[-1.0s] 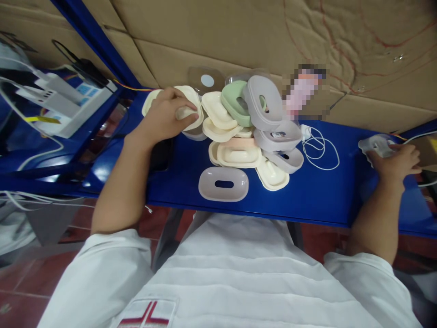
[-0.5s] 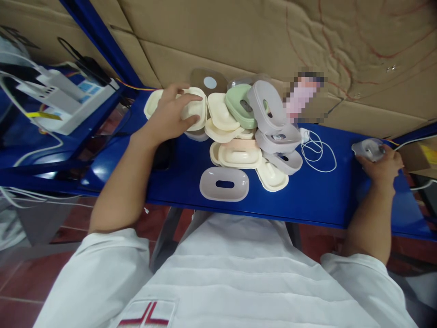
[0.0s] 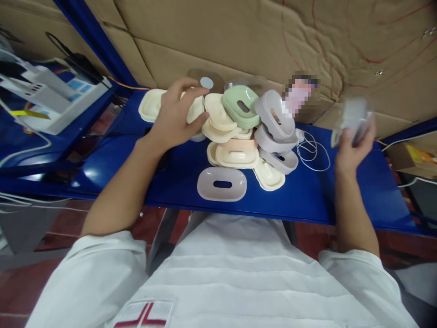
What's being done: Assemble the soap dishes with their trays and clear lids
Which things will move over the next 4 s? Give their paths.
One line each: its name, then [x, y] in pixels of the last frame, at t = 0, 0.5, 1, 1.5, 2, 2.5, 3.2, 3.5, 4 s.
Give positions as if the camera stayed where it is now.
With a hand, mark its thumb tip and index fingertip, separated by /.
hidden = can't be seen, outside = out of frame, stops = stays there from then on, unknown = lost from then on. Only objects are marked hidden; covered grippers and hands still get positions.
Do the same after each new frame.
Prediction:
grey slotted soap dish: [354, 123] [213, 102] [221, 107] [223, 107] [222, 108] [219, 101] [241, 64] [244, 80] [244, 86]
clear lid with sticker: [356, 116] [210, 86] [237, 81] [237, 84] [250, 63] [250, 75] stops
cream soap tray: [336, 135] [216, 105] [219, 106] [222, 107] [223, 108] [220, 103] [195, 85] [188, 89] [195, 91]
cream soap tray: [195, 108] hidden hidden hidden hidden hidden [174, 137] stops
left hand: [213, 121]/[207, 91] [210, 130]/[191, 52] [213, 121]/[205, 82] [216, 123]/[206, 87] [215, 126]/[206, 87] [213, 120]/[201, 79] [189, 89]/[174, 68] [186, 87]/[174, 84] [201, 111]/[186, 89]
right hand: [350, 134]/[374, 113] [212, 116]/[205, 76] [263, 50]/[256, 62] [243, 93]/[238, 75] [273, 58]/[261, 51] [242, 95]/[236, 68] [236, 81]/[235, 64] [248, 83]/[252, 63] [254, 72]/[254, 51]

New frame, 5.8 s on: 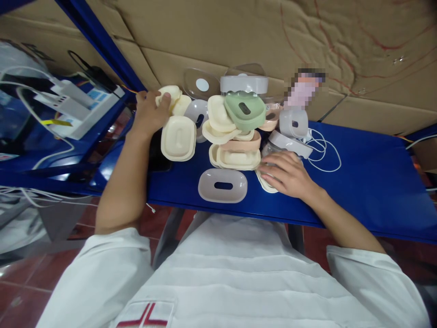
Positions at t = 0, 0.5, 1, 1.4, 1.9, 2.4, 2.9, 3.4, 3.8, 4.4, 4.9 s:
cream soap tray: [169, 95] [169, 95] [178, 82] [198, 97] [194, 98] stops
grey slotted soap dish: [223, 185] [223, 185] [223, 185] [223, 185] [223, 185] [225, 187] [230, 184] [253, 187] [256, 184] [251, 195] [252, 195]
cream soap tray: [270, 179] [270, 180] [270, 181] [270, 180] [275, 175] [268, 178] [267, 191] [255, 185] [256, 183] [251, 193] [252, 192]
clear lid with sticker: hidden hidden hidden hidden hidden [283, 162] [283, 162] [283, 162] [283, 162] [279, 164] [275, 169]
grey slotted soap dish: [275, 160] [275, 160] [275, 160] [275, 160] [275, 160] [275, 160] [275, 160] [275, 160] [275, 160] [280, 169] [293, 190]
left hand: [170, 95]/[162, 95] [172, 99]/[163, 101] [179, 98]/[174, 99] [189, 98]/[184, 96] [183, 93]/[182, 88] [217, 205]/[221, 200] [220, 199]/[223, 195] [244, 204]/[247, 199] [243, 202]/[249, 194] [241, 212]/[243, 205] [242, 211]/[248, 200]
right hand: [263, 176]/[257, 172] [262, 178]/[255, 173] [262, 177]/[257, 174] [261, 177]/[257, 172] [245, 203]/[237, 189] [268, 195]/[268, 186] [277, 212]/[271, 208] [267, 209]/[261, 202] [262, 208]/[258, 196] [289, 172]/[284, 159] [286, 177]/[281, 181]

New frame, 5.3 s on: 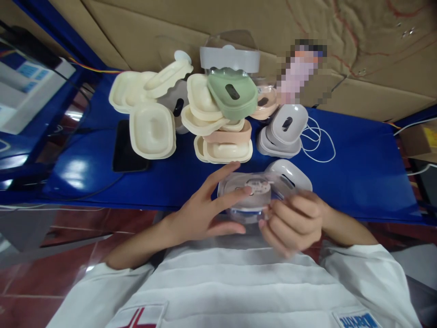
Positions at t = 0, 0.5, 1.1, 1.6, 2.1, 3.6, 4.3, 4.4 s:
grey slotted soap dish: [230, 59] [230, 59] [230, 59] [230, 59] [230, 59] [234, 63] [224, 67] [222, 70]
clear lid with sticker: [230, 45] [230, 45] [230, 45] [230, 45] [230, 45] [232, 48] [227, 45] [224, 37]
grey slotted soap dish: [244, 190] [243, 193] [247, 191] [244, 192] [244, 192] [349, 164] stops
clear lid with sticker: [254, 196] [246, 206] [248, 188] [244, 188] [244, 190] [352, 161] stops
left hand: [242, 233]/[250, 194] [232, 232]/[244, 208] [233, 212]/[243, 201] [233, 211]/[234, 202] [233, 213]/[233, 203] [211, 18]/[205, 51] [215, 41]/[210, 24] [208, 31]/[202, 17]
right hand: [260, 217]/[259, 229] [308, 236]/[317, 198] [260, 213]/[263, 197] [254, 212]/[251, 200] [253, 212]/[254, 193] [260, 34]/[259, 37] [235, 78]/[236, 44] [234, 81]/[234, 54]

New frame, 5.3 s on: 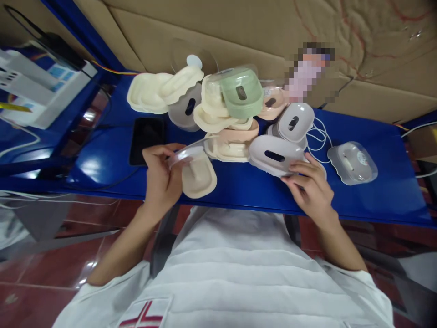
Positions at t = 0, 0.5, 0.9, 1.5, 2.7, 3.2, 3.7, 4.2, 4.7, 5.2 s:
grey slotted soap dish: [276, 156] [271, 154] [274, 153] [274, 153] [248, 174] [246, 177] [243, 177] stops
clear lid with sticker: [190, 153] [228, 187] [202, 174] [244, 182] [188, 170] [188, 170] [203, 169] [243, 173] stops
cream soap tray: [198, 175] [198, 175] [223, 185] [248, 180] [247, 176] [245, 178] [242, 178] hidden hidden hidden
left hand: [190, 161]/[169, 156] [207, 192]/[201, 191] [189, 180]/[180, 182] [223, 200]/[231, 202] [234, 195]/[237, 183] [218, 195]/[223, 180] [211, 188]/[202, 170] [236, 197]/[241, 181] [230, 197]/[239, 186] [231, 200]/[236, 181]
right hand: [283, 180]/[286, 183] [267, 187]/[262, 184] [234, 219]/[231, 202] [259, 202]/[265, 176] [254, 194]/[248, 187] [256, 198]/[247, 191] [251, 199]/[264, 169] [256, 199]/[263, 169] [257, 199]/[262, 175] [254, 200]/[260, 172]

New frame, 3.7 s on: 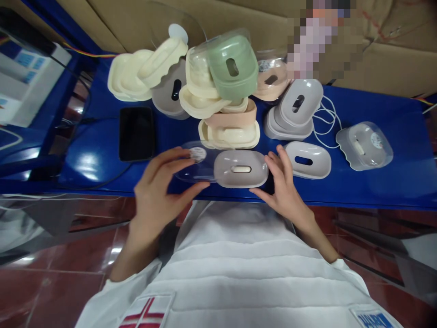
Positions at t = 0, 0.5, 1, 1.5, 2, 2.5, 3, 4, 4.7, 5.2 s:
grey slotted soap dish: [241, 169] [243, 168] [240, 169] [239, 167] [238, 167] [272, 178] [395, 197] [394, 191] stops
clear lid with sticker: [196, 162] [241, 164] [239, 166] [238, 164] [237, 164] [275, 174] [401, 193] [399, 187] stops
grey slotted soap dish: [306, 160] [306, 160] [306, 160] [306, 160] [306, 160] [306, 160] [306, 160] [275, 164] [239, 166] [236, 165]
cream soap tray: [233, 134] [233, 134] [233, 134] [233, 134] [233, 134] [233, 134] [233, 134] [240, 180] [237, 168] [236, 167]
left hand: [207, 181]/[196, 163] [235, 189]/[239, 172] [229, 189]/[237, 178] [230, 193]/[234, 173] [227, 187]/[234, 178] [229, 196]/[237, 172] [231, 190]/[238, 181] [232, 191]/[239, 178] [232, 189]/[232, 176] [208, 76]/[191, 41]
right hand: [252, 190]/[265, 159] [257, 191]/[264, 159] [258, 190]/[263, 165] [255, 192]/[260, 162] [252, 188]/[246, 164] [280, 198]/[296, 184] [361, 203]/[420, 204] [278, 184]/[279, 176] [250, 186]/[239, 179] [248, 189]/[240, 178]

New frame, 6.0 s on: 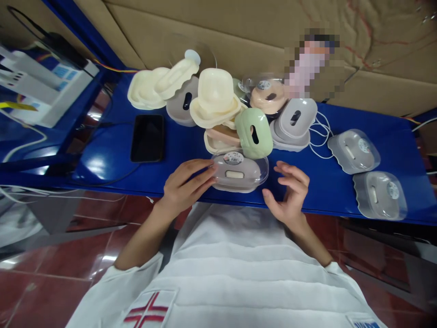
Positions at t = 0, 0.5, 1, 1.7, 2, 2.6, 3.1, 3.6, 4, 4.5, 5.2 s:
grey slotted soap dish: [237, 175] [233, 178] [232, 176] [232, 179] [265, 185] [341, 178] [350, 166] [351, 159] stops
clear lid with sticker: [239, 167] [233, 169] [230, 171] [230, 175] [267, 180] [346, 174] [354, 161] [355, 154] stops
green slotted soap dish: [254, 133] [254, 133] [254, 133] [254, 133] [254, 133] [255, 141] [256, 142] [249, 167] [258, 170] [263, 164] [269, 162]
cream soap tray: [216, 89] [216, 89] [216, 89] [216, 89] [216, 89] [216, 89] [216, 89] [216, 89] [215, 89] [228, 114] [246, 181]
cream soap tray: [212, 114] [212, 114] [212, 114] [212, 114] [212, 114] [212, 114] [212, 114] [212, 114] [219, 111] [225, 129] [213, 154]
left hand: [214, 179]/[220, 171] [218, 198]/[221, 171] [217, 193]/[217, 179] [217, 195]/[219, 180] [218, 190]/[224, 167] [235, 175]/[254, 158] [237, 170]/[256, 158] [242, 184]/[251, 187] [227, 138]/[234, 116] [220, 132]/[226, 126] [234, 208]/[236, 191]
right hand: [261, 191]/[274, 175] [246, 198]/[238, 180] [247, 196]/[237, 182] [244, 201]/[239, 175] [274, 206]/[276, 182] [333, 196]/[371, 182] [339, 185]/[380, 169] [278, 190]/[290, 164] [262, 193]/[255, 180] [264, 187]/[258, 174] [273, 184]/[269, 170]

